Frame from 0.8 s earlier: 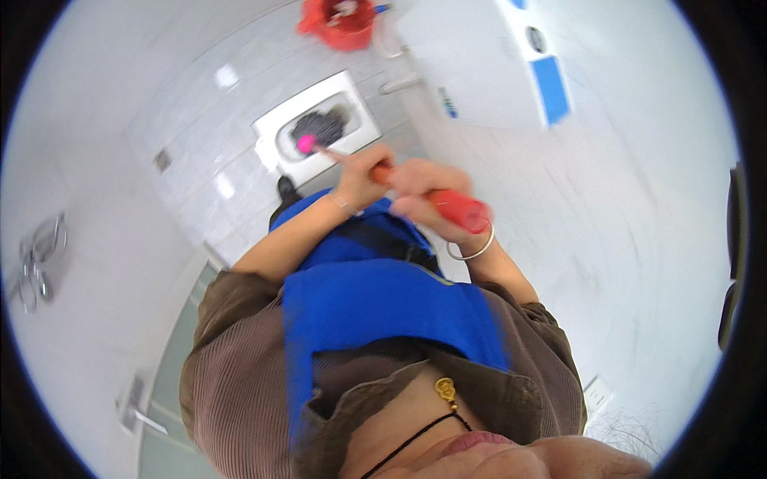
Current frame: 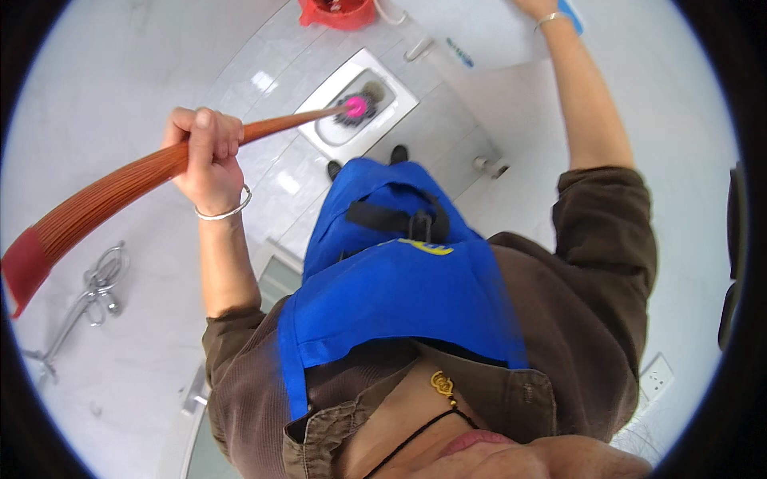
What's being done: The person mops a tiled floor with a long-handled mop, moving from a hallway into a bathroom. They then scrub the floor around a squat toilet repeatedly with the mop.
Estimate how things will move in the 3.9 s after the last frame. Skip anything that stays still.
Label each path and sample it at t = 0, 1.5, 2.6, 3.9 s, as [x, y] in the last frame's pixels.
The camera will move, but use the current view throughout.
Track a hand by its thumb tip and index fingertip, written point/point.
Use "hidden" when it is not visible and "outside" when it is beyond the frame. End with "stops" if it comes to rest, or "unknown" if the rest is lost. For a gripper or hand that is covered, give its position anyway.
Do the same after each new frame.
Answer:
long-handled mop with pink hub: [261, 128] [371, 75] [378, 75] [334, 49]
left hand: [202, 115]/[204, 138] [349, 37]/[345, 48] [361, 44]/[351, 50] [273, 20]/[265, 32]

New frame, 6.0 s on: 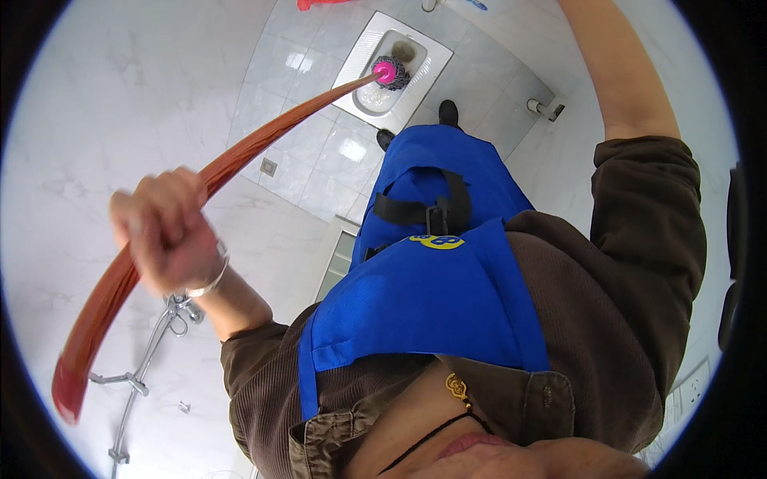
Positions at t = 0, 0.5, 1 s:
long-handled mop with pink hub: [266, 135] [289, 113] [293, 94]
left hand: [137, 209]/[152, 221] [248, 102]/[249, 114] [252, 96]/[249, 110]

